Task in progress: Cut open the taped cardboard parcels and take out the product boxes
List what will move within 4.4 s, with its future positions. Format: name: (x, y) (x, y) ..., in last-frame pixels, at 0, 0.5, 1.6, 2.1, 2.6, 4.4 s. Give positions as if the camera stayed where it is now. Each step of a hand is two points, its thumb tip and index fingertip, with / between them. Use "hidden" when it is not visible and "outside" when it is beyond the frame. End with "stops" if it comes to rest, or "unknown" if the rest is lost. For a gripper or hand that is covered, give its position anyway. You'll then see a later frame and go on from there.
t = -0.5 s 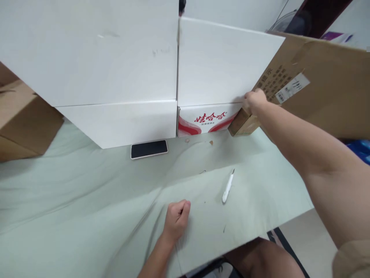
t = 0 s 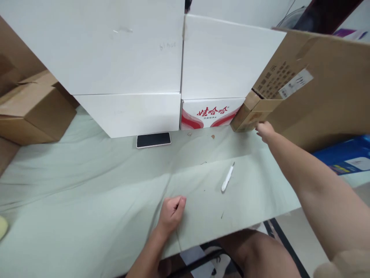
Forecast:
narrow plain cardboard parcel: (38, 114) (38, 114) (21, 128) (75, 154) (164, 198) (215, 232)
white utility knife: (228, 178) (228, 178) hidden hidden hidden (265, 251)
left hand: (186, 196)/(176, 210) (190, 192)/(182, 206) (130, 209)/(113, 226) (42, 224)/(62, 231) (136, 210)/(137, 175) (181, 223)/(170, 204)
right hand: (251, 127)/(253, 120) (239, 139)/(234, 131) (43, 140)/(34, 121) unknown

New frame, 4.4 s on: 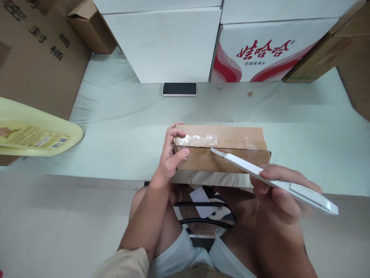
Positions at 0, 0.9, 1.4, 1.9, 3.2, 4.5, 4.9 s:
narrow plain cardboard parcel: (221, 148) (222, 148) (222, 148) (222, 149) (221, 152) (208, 141) (157, 121)
white utility knife: (277, 184) (274, 182) (272, 180) (330, 175) (252, 141) stops
white Super Meal chocolate box: hidden hidden hidden hidden (217, 149) (213, 127) (341, 84)
left hand: (189, 151)/(182, 138) (189, 152)/(183, 136) (189, 152)/(183, 136) (189, 153)/(182, 135) (162, 156)/(183, 154) (153, 139)/(149, 160) (87, 135)/(111, 150)
right hand: (272, 190)/(254, 179) (271, 187)/(254, 176) (264, 182)/(252, 172) outside/(315, 172) (274, 183)/(240, 158) (240, 162)/(235, 104) (346, 151)/(340, 112)

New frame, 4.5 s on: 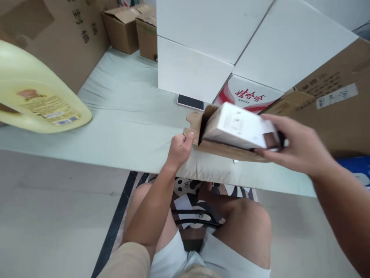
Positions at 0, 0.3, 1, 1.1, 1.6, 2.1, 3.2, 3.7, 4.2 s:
narrow plain cardboard parcel: (225, 141) (186, 121) (161, 104) stops
white Super Meal chocolate box: (242, 128) (295, 119) (249, 151) (242, 148) (240, 138) (347, 51) (275, 121) (271, 114) (265, 102)
left hand: (195, 131)/(183, 147) (148, 116)/(152, 134) (227, 155)/(219, 164) (224, 151)/(221, 160) (226, 137)/(217, 135) (342, 0)/(350, 27) (227, 162)/(220, 169) (228, 162)/(221, 169) (226, 160)/(222, 166)
right hand: (254, 150)/(255, 118) (298, 145)/(294, 131) unknown

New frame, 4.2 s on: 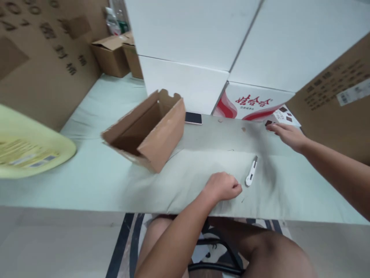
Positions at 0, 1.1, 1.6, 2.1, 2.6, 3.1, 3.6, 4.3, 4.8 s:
narrow plain cardboard parcel: (149, 131) (256, 133) (320, 150) (307, 132) (297, 118) stops
wide taped parcel with green and red print: (133, 56) (133, 56) (133, 56) (133, 56) (133, 56) (133, 56) (120, 84) (172, 136) (220, 165)
left hand: (237, 186)/(232, 193) (238, 193)/(236, 195) (234, 187)/(231, 196) (233, 179)/(228, 188) (232, 176)/(228, 185) (213, 177)/(210, 186) (199, 171)/(201, 178) (107, 159)/(117, 172) (189, 155)/(187, 136)
right hand: (268, 128)/(265, 130) (287, 155)/(281, 149) (361, 183)/outside unknown

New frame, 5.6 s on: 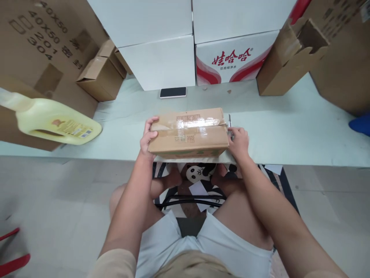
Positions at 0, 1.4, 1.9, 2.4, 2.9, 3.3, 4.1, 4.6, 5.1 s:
white utility knife: (230, 126) hidden hidden hidden (211, 107) (204, 119) (205, 117) (202, 120) (199, 121)
wide taped parcel with green and red print: (188, 134) (193, 139) (196, 138) (200, 139) (191, 139) stops
left hand: (156, 132)/(156, 119) (159, 137)/(160, 123) (167, 132)/(166, 118) (174, 134)/(174, 120) (168, 130)/(174, 120) stops

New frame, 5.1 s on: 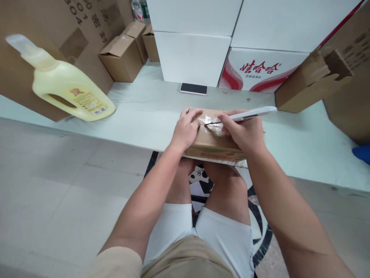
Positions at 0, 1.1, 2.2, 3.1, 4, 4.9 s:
white utility knife: (243, 116) (322, 135) (286, 134) hidden hidden hidden
wide taped parcel with green and red print: (217, 136) (227, 134) (225, 132) (225, 136) (221, 126) (218, 131)
left hand: (196, 123)/(204, 113) (201, 124)/(203, 107) (179, 127)/(187, 137) (178, 136)/(184, 146) (209, 124)/(194, 128) (173, 121)/(178, 118)
right hand: (220, 116)/(219, 123) (295, 126)/(288, 129) (272, 138)/(260, 153) unknown

